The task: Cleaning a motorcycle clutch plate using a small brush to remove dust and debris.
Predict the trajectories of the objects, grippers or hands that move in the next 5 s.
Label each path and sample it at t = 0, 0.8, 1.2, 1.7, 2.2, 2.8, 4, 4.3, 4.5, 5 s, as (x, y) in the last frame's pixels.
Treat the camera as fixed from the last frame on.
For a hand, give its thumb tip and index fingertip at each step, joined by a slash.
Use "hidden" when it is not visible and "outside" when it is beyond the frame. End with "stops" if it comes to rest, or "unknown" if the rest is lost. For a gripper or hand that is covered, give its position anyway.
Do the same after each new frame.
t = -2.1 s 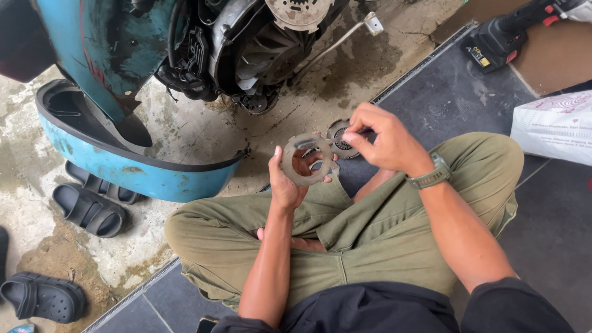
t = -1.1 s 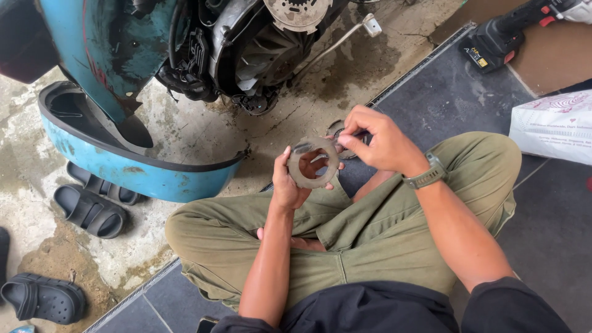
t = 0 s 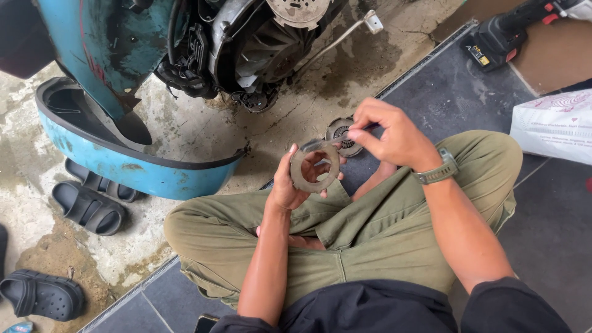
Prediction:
ring-shaped metal clutch plate: (314, 166) (319, 169) (320, 169) (321, 172) (312, 169) (319, 170) (316, 171) (317, 170) (304, 161) (305, 154)
small cleaning brush: (346, 136) (343, 142) (335, 146) (344, 142) (369, 118) (336, 146) (337, 147) (331, 162) (356, 122) (334, 130)
left hand: (290, 143)/(336, 150) (299, 147)/(337, 146) (302, 147)/(338, 145) (303, 145)/(344, 148) (292, 143)/(336, 143) (302, 153)/(338, 152) (299, 153)/(335, 147) (293, 147)/(334, 145) (282, 143)/(319, 129) (280, 146)/(308, 117)
right hand: (352, 135)/(359, 133) (349, 139)/(356, 139) (342, 142)/(349, 142) (350, 139)/(357, 137) (378, 118)/(385, 118) (341, 142)/(350, 142) (342, 140)/(353, 141) (336, 157)/(345, 157) (363, 122)/(373, 123) (340, 127)/(349, 130)

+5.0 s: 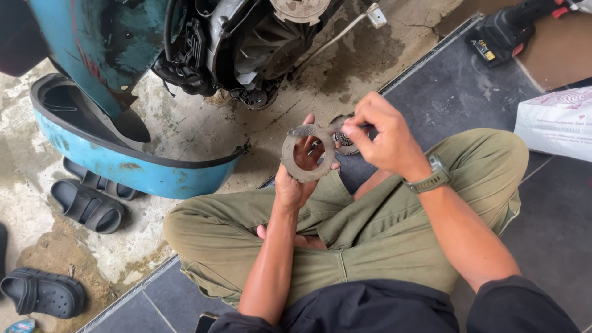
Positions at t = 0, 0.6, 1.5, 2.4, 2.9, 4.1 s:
ring-shaped metal clutch plate: (308, 154) (309, 157) (309, 160) (315, 159) (326, 164) (327, 172)
small cleaning brush: (337, 130) (343, 128) (336, 136) (344, 132) (351, 138) (369, 128)
left hand: (282, 145)/(310, 116) (281, 148)/(313, 121) (270, 153)/(313, 124) (285, 158)/(318, 130) (295, 166)/(325, 137) (291, 152)/(320, 144)
right hand: (343, 127)/(352, 129) (350, 124)/(360, 127) (343, 132)/(353, 134) (345, 129)/(361, 129) (352, 132)/(368, 130) (370, 124)/(382, 122)

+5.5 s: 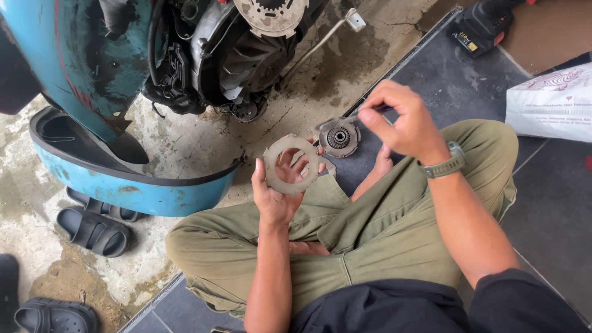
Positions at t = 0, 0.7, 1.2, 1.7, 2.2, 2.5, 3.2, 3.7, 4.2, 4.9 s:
ring-shaped metal clutch plate: (291, 165) (304, 162) (299, 158) (300, 159) (297, 158) (299, 158) stops
small cleaning brush: (357, 116) (329, 140) (324, 137) (324, 131) (325, 131) (327, 132) (332, 126) (327, 137) (332, 128) (330, 133)
left hand: (254, 160)/(289, 138) (266, 156)/(307, 141) (268, 153)/(296, 134) (262, 155)/(304, 139) (260, 158)/(298, 137) (266, 158)/(291, 134) stops
right hand: (360, 111)/(365, 113) (325, 148)/(331, 142) (320, 146)/(327, 146) (322, 135)/(324, 128) (327, 133)/(332, 131) (329, 133)/(333, 131) (333, 125)/(338, 123) (328, 136)/(332, 133) (334, 128)/(338, 124) (333, 131)/(335, 129)

